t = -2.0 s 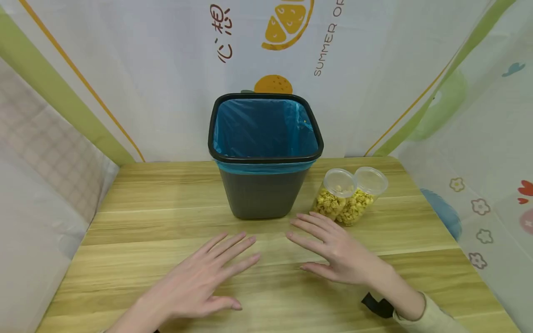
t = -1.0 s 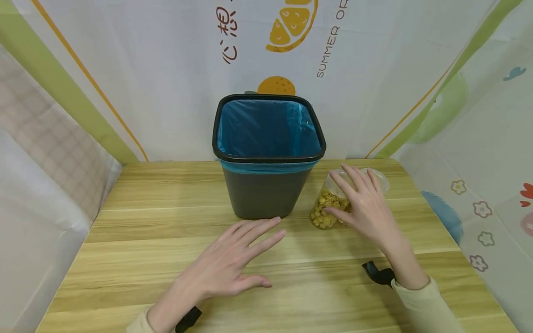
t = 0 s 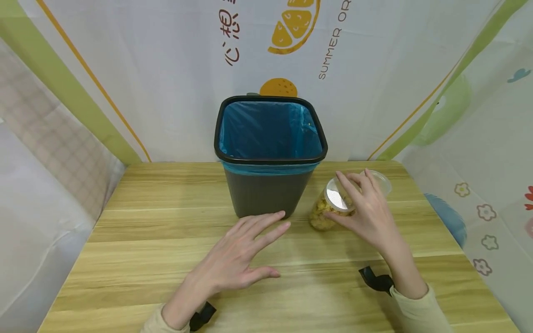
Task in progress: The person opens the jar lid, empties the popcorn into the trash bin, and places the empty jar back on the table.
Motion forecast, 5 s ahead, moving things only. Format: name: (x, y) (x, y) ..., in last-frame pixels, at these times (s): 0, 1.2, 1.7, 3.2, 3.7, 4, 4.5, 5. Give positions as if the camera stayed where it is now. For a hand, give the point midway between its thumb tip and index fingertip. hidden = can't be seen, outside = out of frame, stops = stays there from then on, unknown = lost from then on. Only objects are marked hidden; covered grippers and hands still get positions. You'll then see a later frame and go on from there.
clear plastic jar: (329, 205) (280, 228) (281, 227) (278, 227) (278, 228) (279, 228) (278, 229) (280, 232)
clear round jar lid: (342, 193) (300, 218) (305, 217) (307, 219) (307, 224) (309, 222) (309, 222) (310, 228)
yellow popcorn: (324, 214) (272, 234) (273, 231) (275, 229) (274, 230) (275, 230) (275, 231) (277, 235)
left hand: (282, 249) (277, 235) (274, 232) (271, 230) (271, 231) (271, 230) (272, 231) (273, 234)
right hand: (326, 197) (283, 221) (292, 217) (299, 216) (302, 228) (305, 225) (299, 220) (302, 235)

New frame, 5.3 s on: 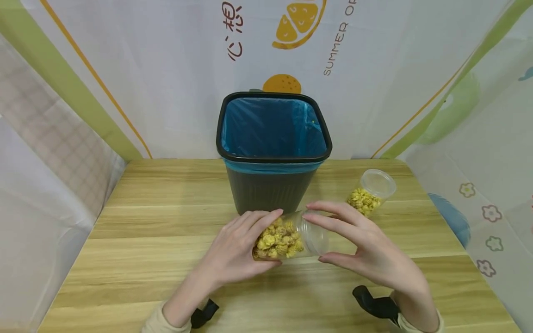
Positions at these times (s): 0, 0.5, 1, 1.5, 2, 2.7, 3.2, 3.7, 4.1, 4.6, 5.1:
clear plastic jar: (283, 238) (280, 235) (274, 231) (272, 230) (271, 227) (264, 221) (234, 193) (215, 158) (210, 134) (207, 111) (212, 100)
clear round jar lid: (316, 233) (320, 228) (319, 230) (317, 243) (312, 254) stops
yellow popcorn: (278, 240) (272, 238) (265, 234) (264, 233) (262, 232) (255, 228) (225, 202) (206, 170) (201, 146) (199, 120) (205, 108)
left hand: (278, 239) (274, 238) (267, 233) (266, 232) (265, 231) (257, 225) (226, 200) (206, 167) (202, 142) (200, 115) (205, 101)
right hand: (308, 241) (318, 230) (317, 229) (304, 246) (301, 255) (304, 237) (328, 173) (326, 140) (321, 132) (316, 136) unknown

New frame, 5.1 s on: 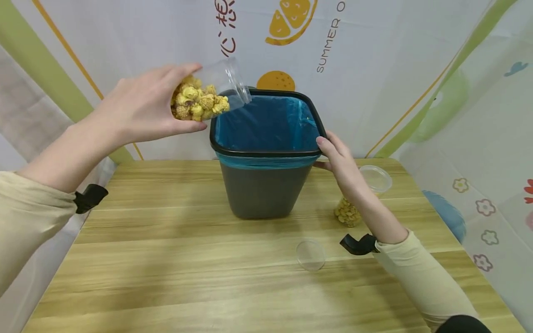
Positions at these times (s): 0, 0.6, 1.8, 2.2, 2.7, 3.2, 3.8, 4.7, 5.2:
clear plastic jar: (205, 93) (212, 99) (218, 101) (219, 100) (216, 97) (218, 94) (216, 94) (206, 91) (190, 99)
yellow popcorn: (198, 102) (215, 107) (222, 107) (227, 110) (230, 115) (234, 123) hidden hidden hidden
left hand: (198, 95) (208, 98) (213, 99) (211, 97) (209, 99) (213, 96) (214, 91) (197, 95) (187, 106)

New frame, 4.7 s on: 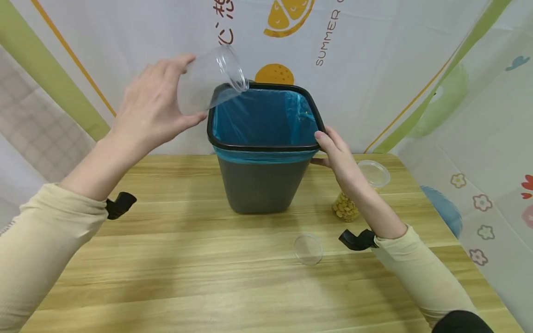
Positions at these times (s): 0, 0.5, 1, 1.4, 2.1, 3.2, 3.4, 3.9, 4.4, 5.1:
clear plastic jar: (202, 83) (185, 91) (179, 126) (178, 147) (187, 169) (190, 175) stops
left hand: (194, 87) (184, 99) (180, 128) (179, 146) (185, 169) (186, 173) (186, 173) (178, 167) (170, 157) (184, 155)

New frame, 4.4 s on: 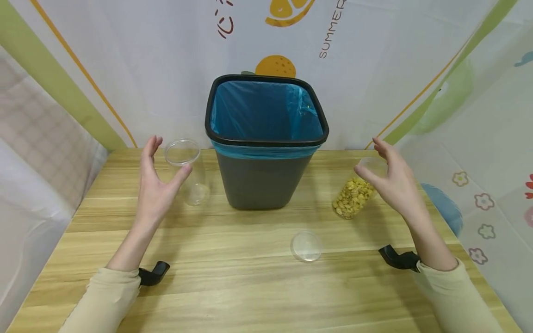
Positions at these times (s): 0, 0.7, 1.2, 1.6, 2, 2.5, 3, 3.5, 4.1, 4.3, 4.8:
clear plastic jar: (358, 190) (358, 189) (358, 188) (350, 190) (341, 195) (324, 200) (310, 202) (303, 206) (296, 205) (296, 207) (293, 211)
clear round jar lid: (373, 170) (373, 169) (374, 168) (370, 170) (363, 177) (353, 184) (343, 189) (335, 194) (327, 192) (327, 194) (323, 199)
left hand: (167, 151) (181, 150) (189, 161) (207, 172) (239, 186) (278, 201) (296, 208) (296, 210) (291, 209) (290, 210) (286, 215)
right hand: (362, 150) (359, 164) (359, 163) (354, 164) (343, 170) (333, 178) (323, 183) (315, 189) (316, 186) (316, 189) (312, 196)

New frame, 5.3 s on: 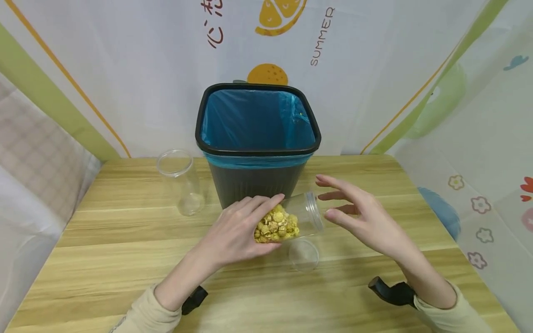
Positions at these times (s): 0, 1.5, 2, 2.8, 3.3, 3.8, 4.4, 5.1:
clear plastic jar: (283, 221) (287, 218) (286, 220) (277, 218) (273, 214) (270, 209) (265, 201) (256, 189)
clear round jar lid: (314, 211) (318, 208) (320, 212) (332, 209) (338, 211) (340, 220) (338, 227) (340, 229)
left hand: (278, 223) (281, 219) (280, 223) (269, 222) (264, 218) (262, 214) (257, 208) (247, 198)
right hand: (314, 196) (309, 197) (313, 212) (326, 207) (328, 210) (329, 221) (328, 230) (326, 201)

